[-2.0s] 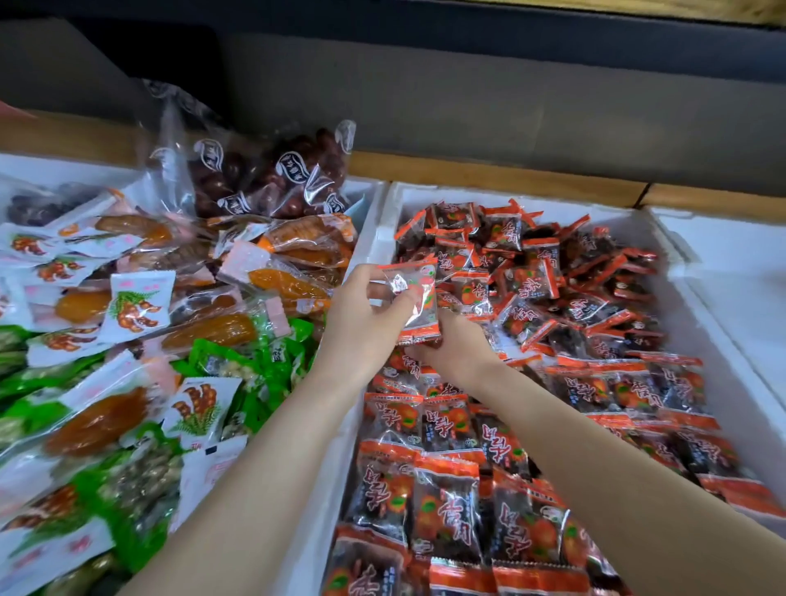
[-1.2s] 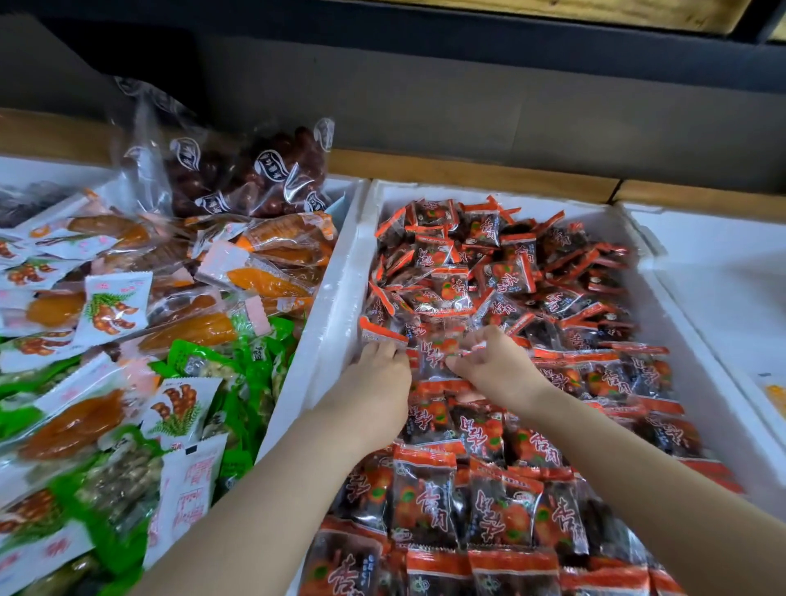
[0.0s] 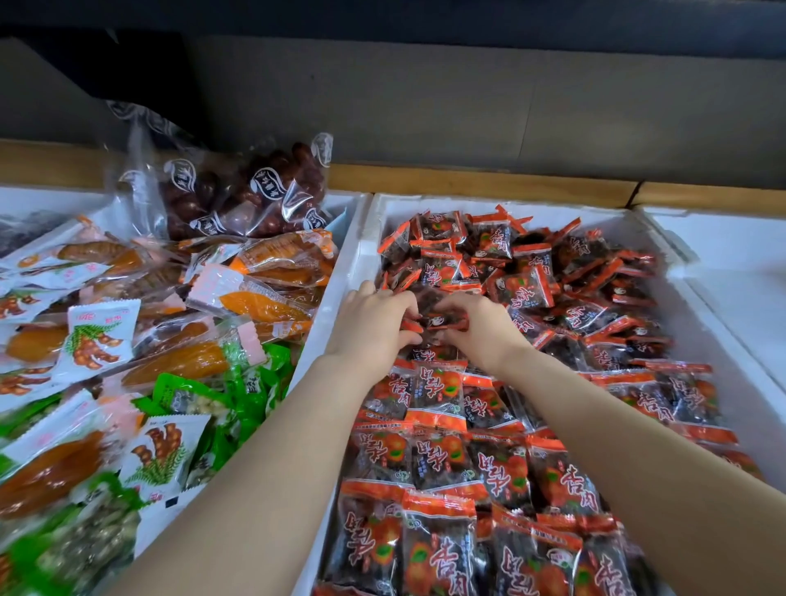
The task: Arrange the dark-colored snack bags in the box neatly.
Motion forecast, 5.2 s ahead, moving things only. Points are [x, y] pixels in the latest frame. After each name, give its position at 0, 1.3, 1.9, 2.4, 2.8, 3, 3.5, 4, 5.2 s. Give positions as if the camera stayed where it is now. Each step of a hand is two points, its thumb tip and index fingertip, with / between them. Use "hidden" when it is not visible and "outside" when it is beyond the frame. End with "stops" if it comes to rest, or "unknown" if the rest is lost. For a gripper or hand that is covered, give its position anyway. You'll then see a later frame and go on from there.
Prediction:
dark snack bag with orange edges: hidden [425, 311] [420, 310] [410, 305] [407, 319] [414, 331] [404, 314] [357, 280] [399, 292]
dark snack bag with orange edges: [440, 322] [523, 379] [493, 394] stops
dark snack bag with orange edges: hidden hidden [477, 350] [464, 319] [453, 303] [446, 324] [435, 321] [388, 276] [433, 304]
left hand: [424, 324]/[417, 303] [409, 292]/[404, 309] [405, 287]/[400, 306] [399, 278]/[393, 301] [412, 289]/[406, 301] [404, 295]/[411, 303] [446, 299]/[424, 284] [396, 266]/[378, 254] [460, 307]/[439, 288]
right hand: [439, 332]/[435, 305] [537, 404]/[547, 412] [492, 353]/[501, 346] [456, 319]/[466, 324] [452, 283]/[445, 292] [435, 298]/[433, 305] [422, 285]/[424, 293] [431, 328]/[447, 336] [478, 269]/[478, 264]

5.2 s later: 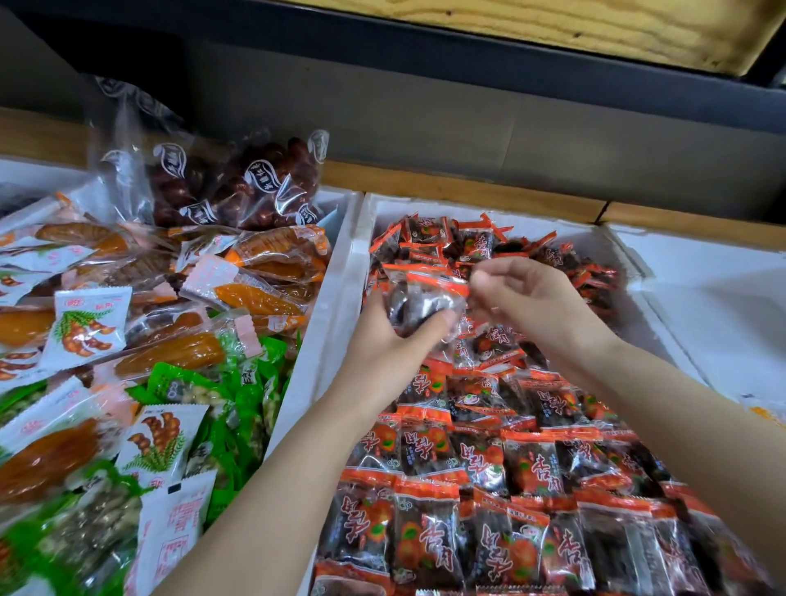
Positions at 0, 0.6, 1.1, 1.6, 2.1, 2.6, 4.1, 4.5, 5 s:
dark snack bag with orange edges: [399, 295] [367, 278] [380, 280] [397, 289] [400, 291] [408, 295] [626, 412] [637, 427] [716, 513]
dark snack bag with orange edges: [430, 307] [401, 294] [413, 296] [426, 303] [432, 306] [441, 309] [655, 428] [669, 444] outside
dark snack bag with orange edges: hidden [453, 301] [492, 285] [535, 368] [527, 385] hidden hidden hidden hidden
left hand: [455, 311]/[435, 293] [422, 290]/[394, 274] [431, 289]/[397, 269] [449, 298]/[409, 277] [451, 308]/[420, 287] [459, 310]/[418, 277] [695, 426]/[586, 373] [734, 441]/[591, 381] outside/[749, 464]
right hand: [471, 277]/[470, 272] [437, 304]/[462, 330] [497, 289]/[502, 302] [517, 378]/[519, 374] [523, 376]/[520, 365] [469, 406]/[451, 360] [763, 547]/[710, 474] [739, 552]/[692, 471] outside

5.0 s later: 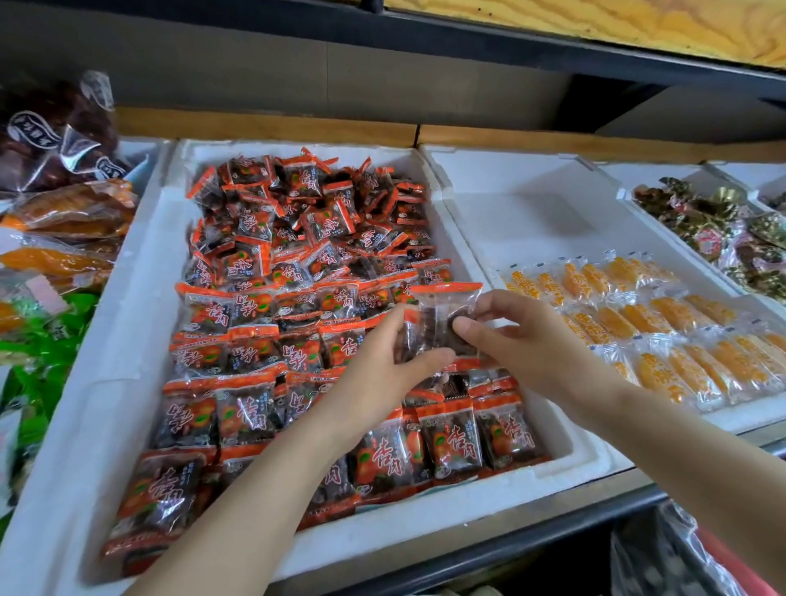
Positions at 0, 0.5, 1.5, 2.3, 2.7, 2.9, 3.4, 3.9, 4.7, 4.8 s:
dark snack bag with orange edges: [415, 332] [408, 362] [363, 323] [383, 321] [428, 327] [436, 357] [382, 410] [395, 391] [349, 390] [346, 394]
dark snack bag with orange edges: [447, 320] [432, 328] [448, 317] [439, 369] [441, 384] hidden hidden hidden hidden hidden
left hand: [454, 340]/[439, 298] [408, 302]/[429, 313] [372, 305]/[348, 287] [393, 322]/[375, 289] [406, 343]/[411, 313] [387, 341]/[408, 353] [391, 410]/[401, 356] [377, 363]/[376, 339] [348, 417]/[324, 356] [344, 416]/[321, 356]
right hand: [452, 318]/[456, 322] [444, 340]/[446, 337] [451, 319]/[467, 294] [439, 363]/[414, 333] [419, 353]/[426, 326] [433, 376]/[433, 366] [409, 390]/[411, 345] [374, 387]/[385, 380] [353, 351]/[347, 349] [350, 349]/[341, 345]

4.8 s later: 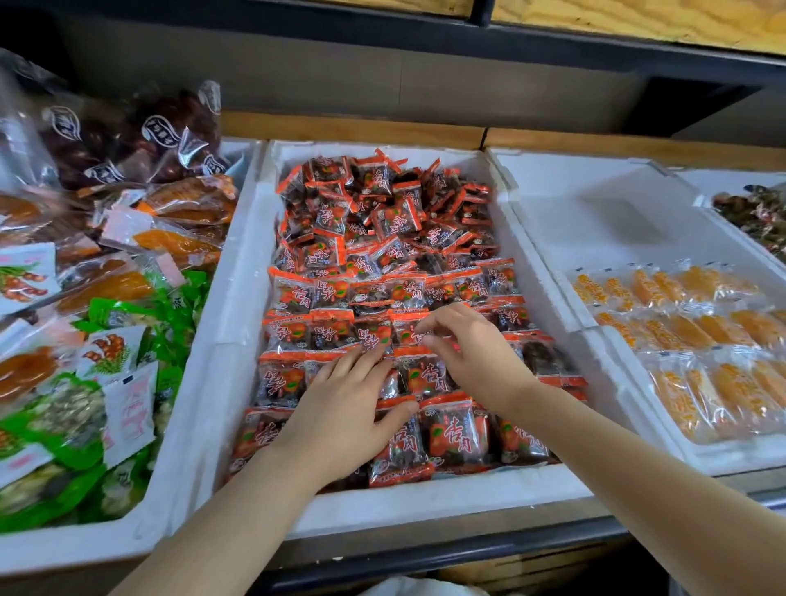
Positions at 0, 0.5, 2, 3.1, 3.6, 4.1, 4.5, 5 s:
dark snack bag with orange edges: hidden hidden [375, 178] [356, 224] [353, 221] [348, 231] [344, 220] [316, 221]
dark snack bag with orange edges: hidden hidden hidden [439, 237] [438, 230] [420, 200] [379, 231] [353, 218]
left hand: [420, 394]/[396, 340] [411, 371]/[397, 326] [382, 180]/[361, 183] [363, 221]/[360, 206] [360, 216]/[340, 199] [352, 220]/[318, 210] [377, 216]/[368, 209] [365, 212]/[341, 194]
right hand: [424, 334]/[416, 330] [424, 369]/[412, 340] [448, 214]/[460, 203] [430, 241]/[449, 222] [435, 217]/[443, 212] [430, 179]/[426, 178] [374, 205]/[374, 207] [396, 251]/[411, 242]

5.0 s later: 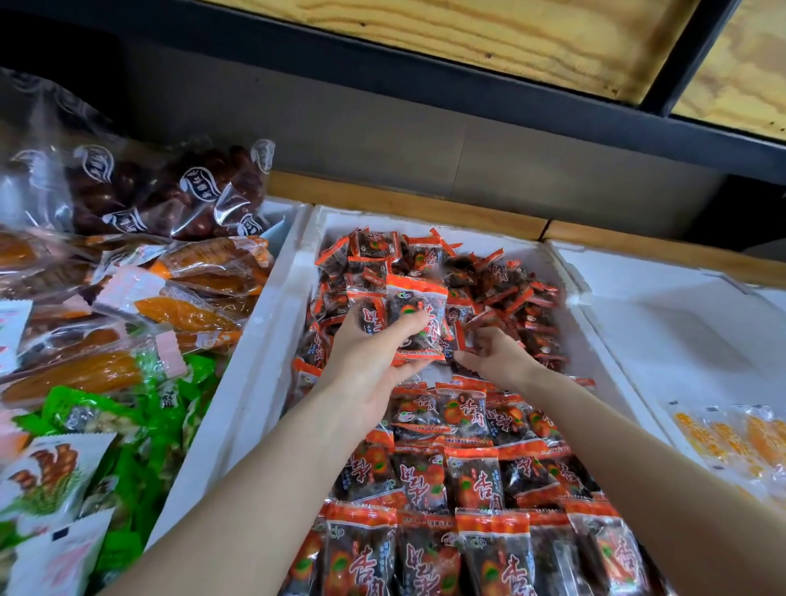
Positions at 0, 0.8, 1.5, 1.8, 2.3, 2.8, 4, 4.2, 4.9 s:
dark snack bag with orange edges: [368, 315] [376, 320] [35, 364] hidden hidden hidden outside outside hidden
dark snack bag with orange edges: [416, 317] [425, 326] [237, 379] hidden hidden hidden outside outside outside
dark snack bag with orange edges: [469, 338] [487, 330] [424, 572] outside outside hidden outside stops
left hand: [434, 312]/[404, 286] [442, 321]/[407, 289] [255, 400]/[214, 325] unknown
right hand: [448, 351]/[463, 338] [495, 316]/[510, 320] [421, 482]/[433, 487] outside outside outside outside outside outside

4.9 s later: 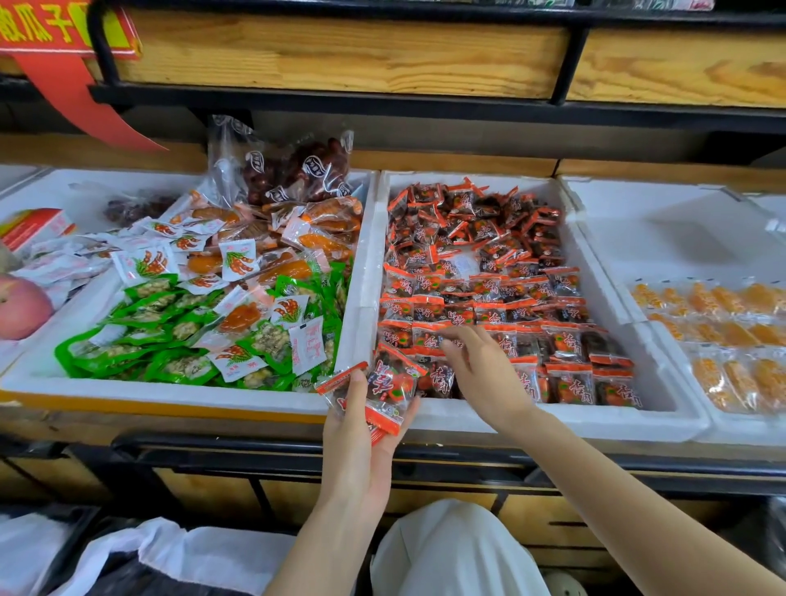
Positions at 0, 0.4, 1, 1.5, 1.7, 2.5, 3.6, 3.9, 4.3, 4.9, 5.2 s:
dark snack bag with orange edges: [348, 396] [395, 414] [401, 387] [400, 388] [409, 389] [456, 395] [483, 376] [484, 378] [484, 378] hidden hidden
dark snack bag with orange edges: [440, 369] [478, 374] hidden hidden hidden hidden hidden hidden hidden hidden hidden
dark snack bag with orange edges: [392, 383] [439, 428] [495, 360] [474, 373] [474, 373] hidden [517, 377] [509, 377] [515, 378] hidden hidden
left hand: [365, 367]/[357, 351] [434, 400]/[431, 379] [420, 374]/[416, 362] [420, 384]/[414, 371] [431, 383]/[420, 364] [469, 408]/[459, 384] [487, 374]/[492, 345] [484, 375]/[489, 353] [496, 356]/[498, 336] [453, 256]/[441, 234] [434, 259]/[426, 237]
right hand: [440, 341]/[430, 340] [433, 418]/[430, 409] [494, 365]/[506, 368] [480, 363]/[504, 391] [477, 369]/[491, 365] [486, 391]/[487, 393] [520, 357]/[521, 343] [518, 361]/[518, 345] [524, 354]/[522, 347] [495, 256]/[499, 236] [481, 254]/[489, 240]

